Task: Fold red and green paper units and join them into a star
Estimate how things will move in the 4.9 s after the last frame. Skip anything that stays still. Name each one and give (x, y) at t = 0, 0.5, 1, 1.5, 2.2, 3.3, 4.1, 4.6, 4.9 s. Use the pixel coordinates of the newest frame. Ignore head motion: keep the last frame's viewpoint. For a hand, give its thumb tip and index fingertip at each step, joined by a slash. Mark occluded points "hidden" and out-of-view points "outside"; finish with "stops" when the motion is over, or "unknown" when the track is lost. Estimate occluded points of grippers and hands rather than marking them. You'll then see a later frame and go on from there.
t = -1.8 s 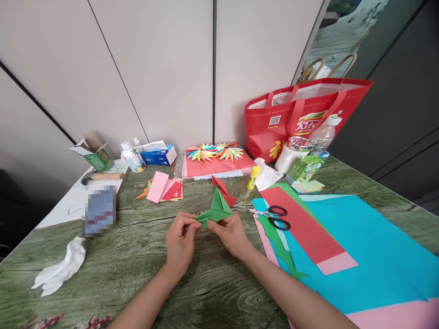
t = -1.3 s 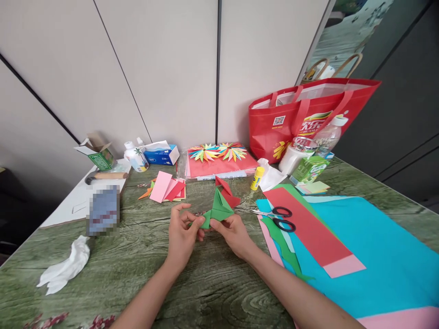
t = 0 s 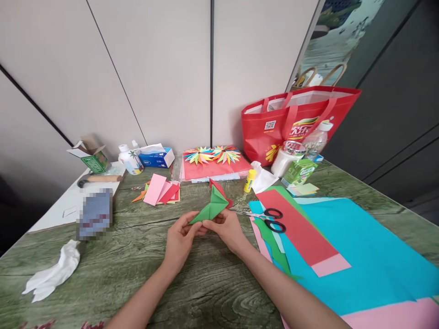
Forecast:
green folded paper unit: (212, 207) (183, 197) (184, 199) (198, 209) (207, 197) (205, 210) (206, 213) (202, 212) (199, 210)
red folded paper unit: (221, 190) (221, 190) (221, 190) (199, 202) (198, 209) (198, 218) (198, 217) (196, 217) (192, 218)
left hand: (204, 223)/(200, 214) (179, 210)/(175, 203) (182, 211)/(180, 209) (193, 218)/(192, 214) (193, 218)/(193, 215) (195, 219)/(190, 214) (200, 222)/(197, 215) (194, 217)/(190, 215) (190, 215)/(186, 213)
right hand: (203, 223)/(205, 217) (222, 204)/(231, 196) (230, 200)/(229, 194) (219, 216)/(212, 210) (208, 215)/(212, 210) (212, 214)/(216, 204) (212, 226)/(197, 217) (206, 228)/(199, 213) (208, 220)/(212, 214)

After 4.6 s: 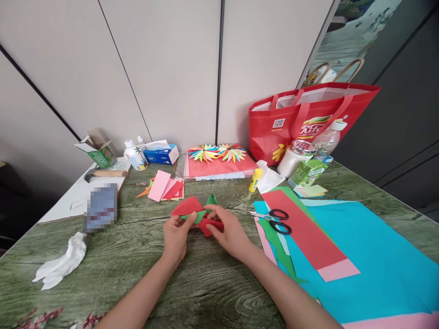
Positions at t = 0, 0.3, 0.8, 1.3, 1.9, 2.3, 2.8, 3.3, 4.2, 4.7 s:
green folded paper unit: (206, 209) (203, 207) (206, 211) (203, 224) stops
red folded paper unit: (201, 214) (198, 215) (198, 217) (203, 225) (205, 224) (205, 224) (206, 222) stops
left hand: (198, 214)/(194, 211) (194, 212)/(190, 209) (195, 213)/(194, 210) (203, 218)/(200, 213) (195, 211)/(197, 217) (194, 210)/(197, 213) (198, 212)/(199, 218) (189, 209)/(190, 219) (196, 210)/(197, 210) (192, 208)/(195, 212)
right hand: (210, 225)/(203, 210) (212, 218)/(216, 211) (208, 219)/(214, 207) (207, 219)/(206, 216) (209, 217)/(208, 218) (213, 214)/(211, 218) (212, 214)/(211, 218) (210, 217)/(208, 219) (212, 216)/(210, 218) (212, 215)/(211, 215)

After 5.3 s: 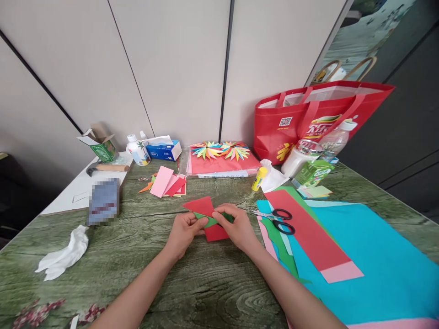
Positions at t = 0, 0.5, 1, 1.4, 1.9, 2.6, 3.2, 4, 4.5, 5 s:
green folded paper unit: (211, 220) (212, 222) (214, 225) (215, 227) (215, 227) (210, 222) (208, 205) (210, 205) (208, 204) (212, 208)
red folded paper unit: (209, 219) (210, 220) (211, 222) (213, 223) (212, 222) (209, 219) (198, 206) (204, 208) stops
left hand: (210, 219)/(207, 225) (213, 222)/(210, 227) (215, 225)/(209, 234) (217, 228)/(209, 234) (216, 226)/(205, 234) (215, 223)/(211, 227) (199, 209)/(196, 211) (199, 209)/(197, 202) (198, 209)/(195, 202) (203, 213)/(201, 206)
right hand: (215, 213)/(213, 215) (216, 213)/(213, 217) (217, 214)/(216, 220) (218, 214)/(218, 223) (218, 213)/(217, 220) (213, 223)/(210, 217) (213, 216)/(213, 213) (212, 220)/(224, 198) (215, 218)/(218, 206) (213, 221)/(207, 207)

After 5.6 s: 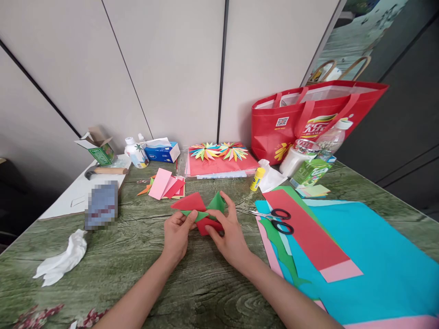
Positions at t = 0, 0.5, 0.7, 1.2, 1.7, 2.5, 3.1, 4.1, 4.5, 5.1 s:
green folded paper unit: (209, 210) (208, 212) (208, 210) (207, 210) (206, 210) (206, 210) (202, 209) (209, 219) (212, 222) (214, 225)
red folded paper unit: (200, 214) (199, 216) (199, 215) (200, 215) (201, 218) (200, 217) (197, 217) (203, 225) (207, 229) (210, 234)
left hand: (198, 213)/(197, 211) (199, 213)/(196, 211) (196, 211)/(194, 209) (199, 212)/(197, 210) (200, 213)/(202, 211) (200, 213)/(202, 212) (196, 211)/(197, 208) (204, 219)/(204, 216) (208, 222)/(209, 219) (213, 226)/(213, 224)
right hand: (212, 226)/(204, 214) (212, 226)/(202, 207) (211, 225)/(209, 202) (208, 221)/(206, 219) (207, 224)/(208, 219) (205, 226)/(207, 220) (223, 207)/(211, 216) (215, 215)/(219, 222) (219, 209)/(230, 221) (221, 208)/(235, 222)

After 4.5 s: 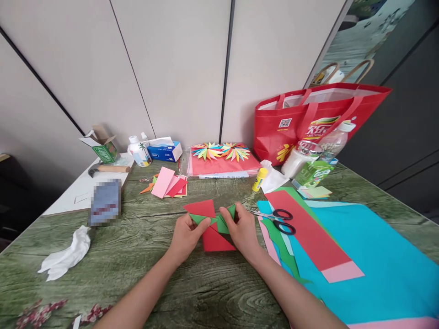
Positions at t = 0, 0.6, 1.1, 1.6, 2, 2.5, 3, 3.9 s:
green folded paper unit: (215, 220) (217, 224) (218, 223) (209, 214) (211, 215) (211, 214) (205, 216) (203, 220)
red folded paper unit: (210, 228) (214, 232) (214, 232) (205, 222) (207, 223) (206, 223) (203, 223) (199, 226)
left hand: (211, 220)/(212, 218) (216, 224)/(216, 222) (216, 223)/(216, 223) (206, 215)/(206, 213) (209, 216)/(208, 214) (207, 215)/(207, 214) (204, 213)/(201, 217) (204, 214)/(202, 216)
right hand: (222, 208)/(233, 220) (224, 207)/(238, 221) (223, 206)/(240, 221) (219, 213)/(218, 207) (221, 215)/(220, 203) (220, 213)/(219, 199) (216, 221)/(206, 212) (211, 228)/(214, 231)

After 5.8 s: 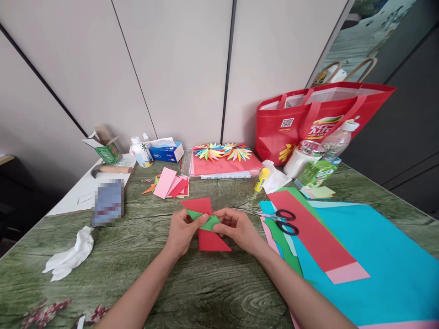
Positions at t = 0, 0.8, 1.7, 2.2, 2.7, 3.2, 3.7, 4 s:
green folded paper unit: (208, 222) (209, 225) (212, 228) (218, 230) (216, 231) (216, 226) (215, 225) (216, 229)
red folded paper unit: (206, 228) (207, 232) (212, 240) (221, 244) (219, 245) (220, 242) (217, 238) (218, 242)
left hand: (209, 217)/(206, 215) (212, 218)/(206, 221) (217, 225)/(212, 225) (212, 218)/(208, 232) (210, 216)/(202, 237) (221, 232)/(208, 253) (217, 226)/(208, 246) (221, 233)/(211, 254)
right hand: (213, 228)/(212, 219) (211, 234)/(217, 228) (205, 237)/(202, 238) (215, 231)/(212, 235) (215, 236)/(211, 237) (214, 230)/(219, 236) (219, 214)/(227, 228) (217, 218)/(216, 228)

